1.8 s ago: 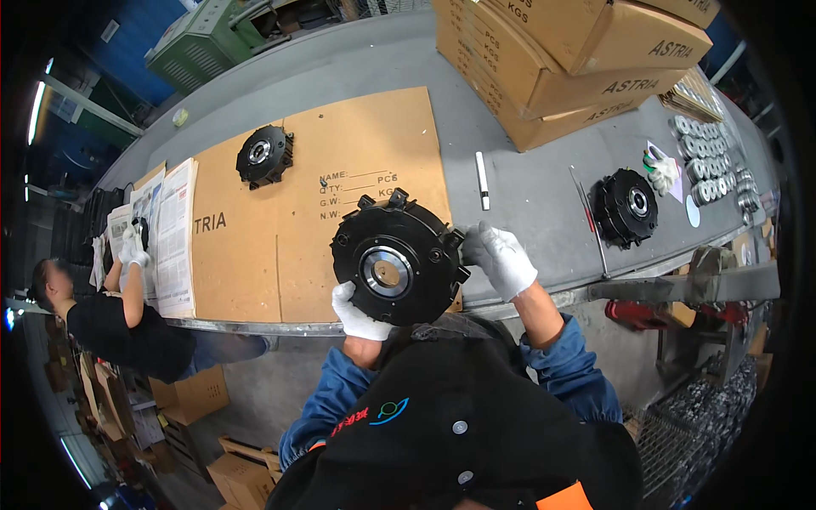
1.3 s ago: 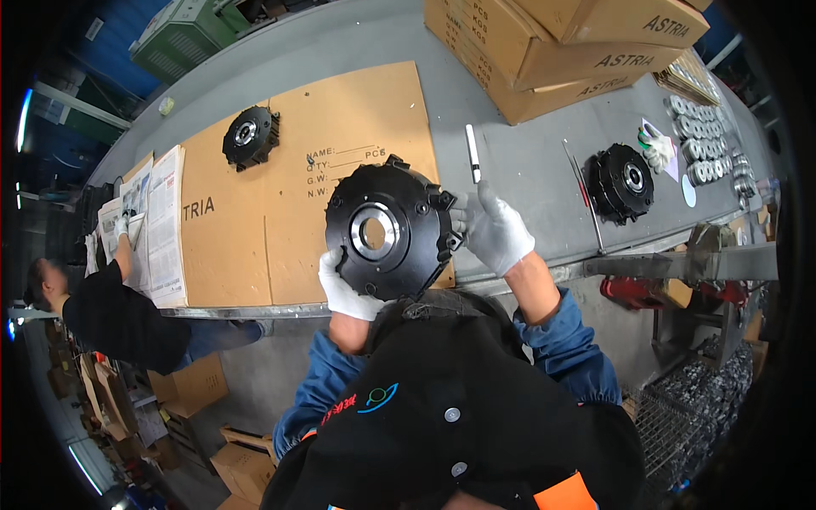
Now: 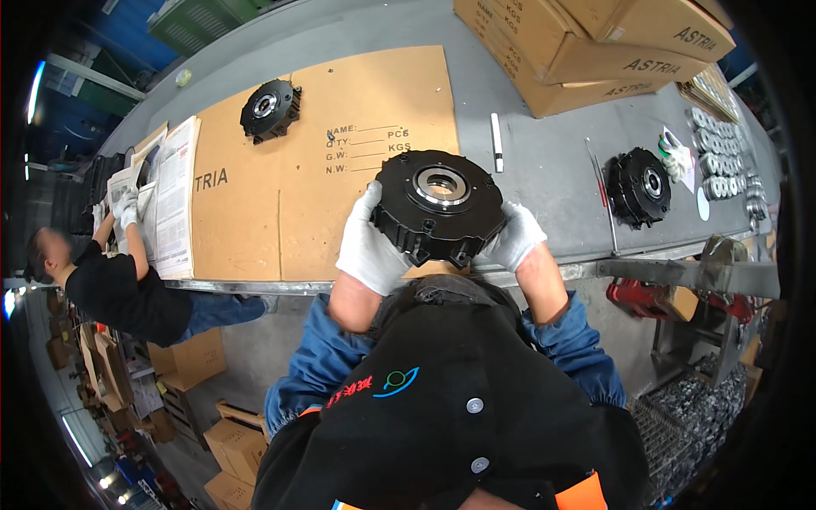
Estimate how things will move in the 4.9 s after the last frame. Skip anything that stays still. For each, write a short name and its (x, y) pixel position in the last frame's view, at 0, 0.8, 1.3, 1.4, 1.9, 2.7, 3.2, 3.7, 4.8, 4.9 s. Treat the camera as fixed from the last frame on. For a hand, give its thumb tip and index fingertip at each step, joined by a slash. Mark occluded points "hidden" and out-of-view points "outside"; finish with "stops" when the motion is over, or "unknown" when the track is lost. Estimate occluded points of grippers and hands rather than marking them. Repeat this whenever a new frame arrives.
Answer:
black round housing with silver bearing: (437, 207) (474, 201) (488, 191) (487, 185) (471, 176) (459, 183) (465, 180) (470, 193) (245, 176) (232, 171)
metal hand file: hidden hidden hidden hidden hidden hidden hidden hidden (476, 210) (490, 220)
left hand: (374, 183)/(411, 175) (463, 272)/(465, 201) (432, 257)/(444, 200) (438, 256)/(441, 188) (444, 254)/(432, 195) (459, 250)/(435, 221) (453, 254)/(412, 212) (401, 208)/(417, 196) (232, 204)/(240, 185) (223, 194)/(229, 181)
right hand: (494, 199)/(475, 191) (497, 203)/(472, 193) (529, 200)/(509, 183) (529, 199)/(510, 181) (515, 185)/(497, 166) (507, 186)/(490, 168) (517, 190)/(491, 169) (529, 197)/(503, 178) (473, 216)/(468, 220) (484, 226)/(479, 230)

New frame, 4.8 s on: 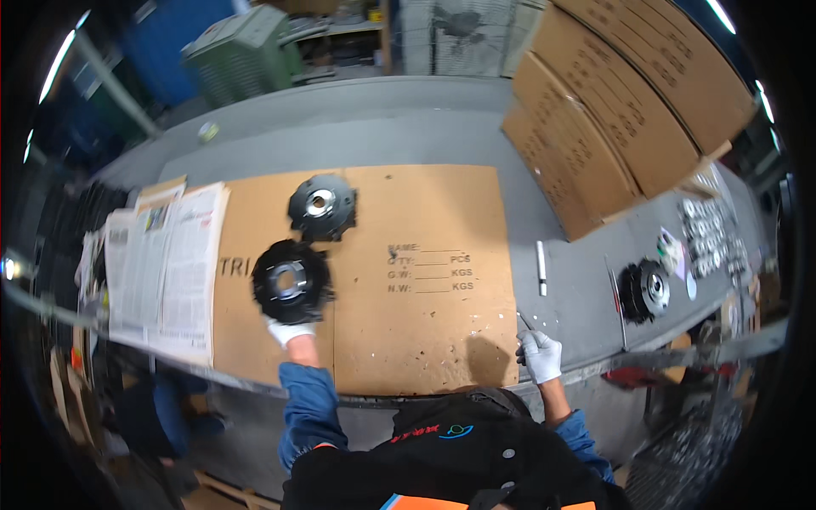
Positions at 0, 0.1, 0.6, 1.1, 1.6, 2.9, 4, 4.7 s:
black round housing with silver bearing: (292, 282) (270, 270) (198, 304) stops
black round housing with silver bearing: (649, 289) (649, 289) (649, 289) (648, 282) (640, 307) (538, 370) (551, 357) (531, 353)
left hand: (264, 302)/(272, 283) (249, 288)/(255, 274) (225, 306)/(229, 309) (345, 379)/(330, 361) (481, 312)/(474, 303) (447, 338)/(483, 325) (474, 350)/(500, 350) (520, 374)/(492, 342)
right hand: (523, 334)/(516, 337) (529, 340)/(522, 343) (590, 311)/(601, 306) (622, 279)/(643, 264) (587, 310)/(618, 275) (548, 326)/(545, 300) (573, 312)/(554, 307) (553, 329)/(531, 318)

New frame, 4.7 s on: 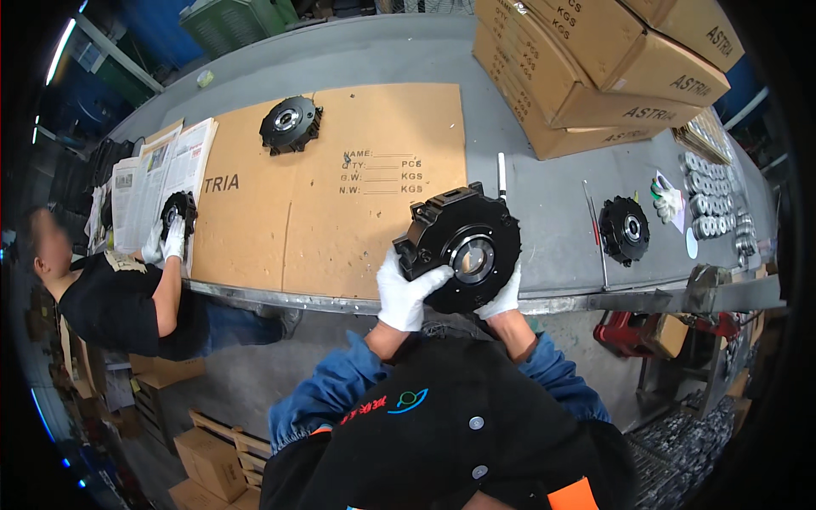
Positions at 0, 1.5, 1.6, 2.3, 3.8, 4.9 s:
black round housing with silver bearing: (463, 250) (435, 252) (435, 252) (439, 250) stops
metal hand file: hidden (497, 220) (496, 220) (506, 211) (510, 236) (506, 246)
left hand: (449, 273)/(422, 234) (456, 238)/(442, 225) (456, 238)/(443, 226) (463, 239)/(454, 228) stops
right hand: (514, 247)/(489, 233) (505, 227)/(505, 228) (504, 226)/(504, 227) (520, 220)/(521, 225) (519, 239)/(517, 245) (512, 251)/(512, 257)

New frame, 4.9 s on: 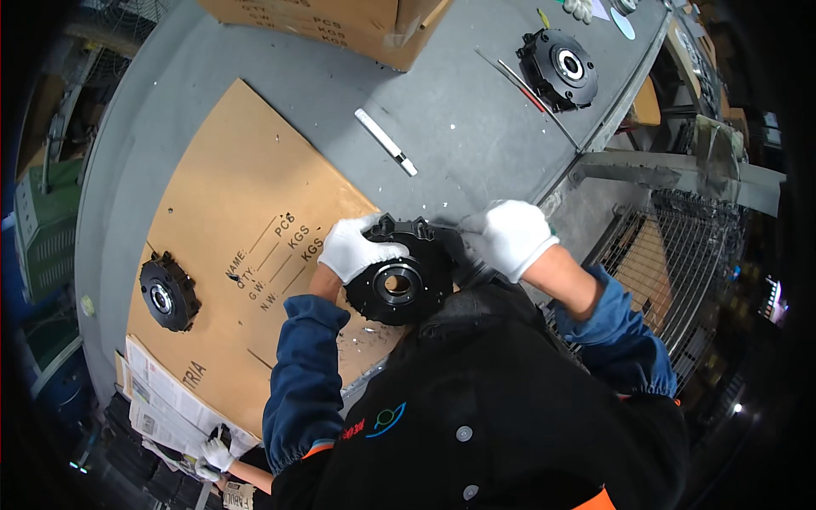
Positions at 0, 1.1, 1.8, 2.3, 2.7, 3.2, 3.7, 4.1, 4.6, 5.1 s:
black round housing with silver bearing: (398, 273) (416, 275) (444, 280) (453, 280) (461, 282) (433, 289) (434, 257) (456, 255) (451, 257) (432, 266)
metal hand file: (458, 228) (478, 221) (469, 261) (525, 290) (509, 284) (529, 279) (502, 294) (480, 254) (518, 292) (544, 189)
left hand: (401, 250)/(388, 224) (406, 287)/(416, 233) (458, 296)/(443, 260) (461, 291)/(435, 262) (480, 290)/(455, 263) (447, 295)/(415, 270) (450, 274)/(416, 244) (466, 260)/(436, 238) (461, 273)/(437, 249) (446, 289)/(419, 260)
right hand: (469, 231)/(473, 233) (502, 242)/(495, 215) (498, 278)/(502, 269) (566, 314)/(561, 299) (537, 313)/(538, 297) (558, 301)/(554, 273) (536, 315)/(524, 293) (502, 286)/(499, 263) (548, 310)/(537, 290) (558, 226)/(564, 198)

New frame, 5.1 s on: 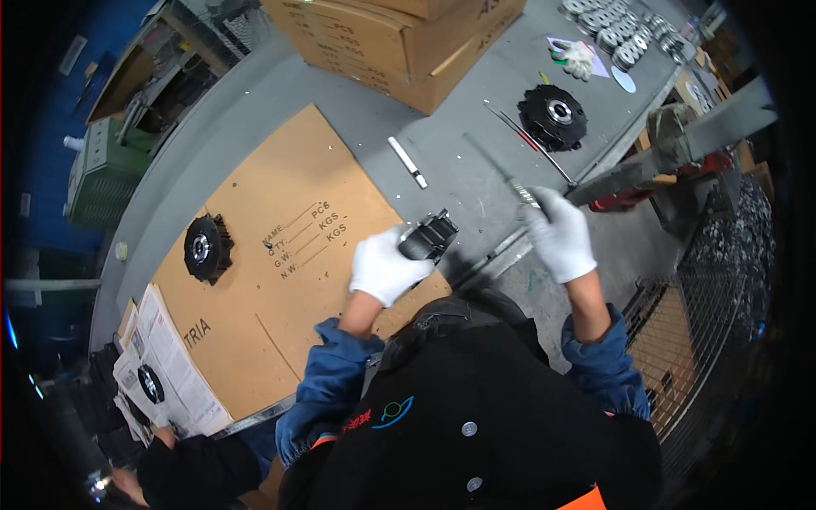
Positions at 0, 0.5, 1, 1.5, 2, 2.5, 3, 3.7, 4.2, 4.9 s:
black round housing with silver bearing: (422, 244) (436, 244) (424, 267) (404, 290) (391, 282) (392, 270) (406, 274) (383, 261) (387, 262) (407, 250)
metal hand file: (509, 180) (507, 199) (486, 201) (441, 216) (435, 197) (446, 239) (444, 259) (464, 221) (455, 238) (456, 247)
left hand: (431, 262)/(414, 240) (395, 273)/(384, 233) (377, 294)/(373, 263) (364, 286)/(363, 254) (365, 265)/(367, 267) (352, 256)/(362, 260) (383, 265)/(388, 267) (378, 255)/(336, 229) (404, 244)/(374, 227) (412, 263)/(385, 233)
right hand: (522, 209)/(529, 190) (498, 216)/(482, 213) (475, 228)/(463, 219) (441, 248)/(428, 235) (428, 216)/(426, 207) (469, 251)/(460, 235) (470, 265)/(462, 255) (484, 241)/(474, 218) (475, 259)/(465, 235) (483, 272)/(471, 241)

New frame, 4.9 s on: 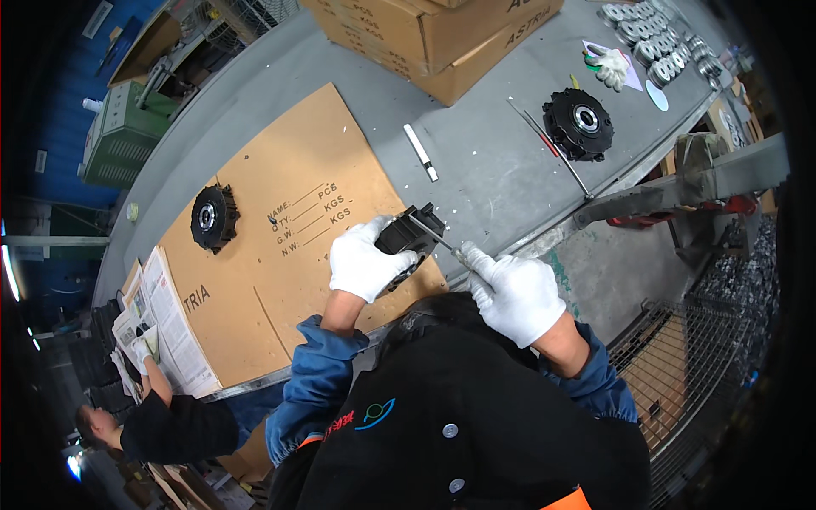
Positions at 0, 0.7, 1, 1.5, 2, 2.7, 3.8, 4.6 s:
black round housing with silver bearing: (405, 244) (416, 240) (423, 245) (392, 249) (395, 247) (384, 232) (386, 232) (390, 261)
metal hand file: (453, 250) (464, 247) (452, 244) (466, 236) (434, 248) (426, 241) (442, 225) (495, 193)
left hand: (409, 258)/(386, 223) (427, 260)/(403, 221) (430, 265)/(410, 225) (393, 256)/(371, 224) (407, 261)/(385, 235) (382, 257)/(353, 223) (392, 249)/(368, 225) (353, 286)/(338, 248)
right hand: (477, 279)/(469, 246) (485, 274)/(476, 243) (471, 270)/(463, 241) (484, 260)/(479, 234) (453, 273)/(450, 251) (455, 268)/(446, 243) (464, 249)/(459, 229) (501, 213)/(507, 198)

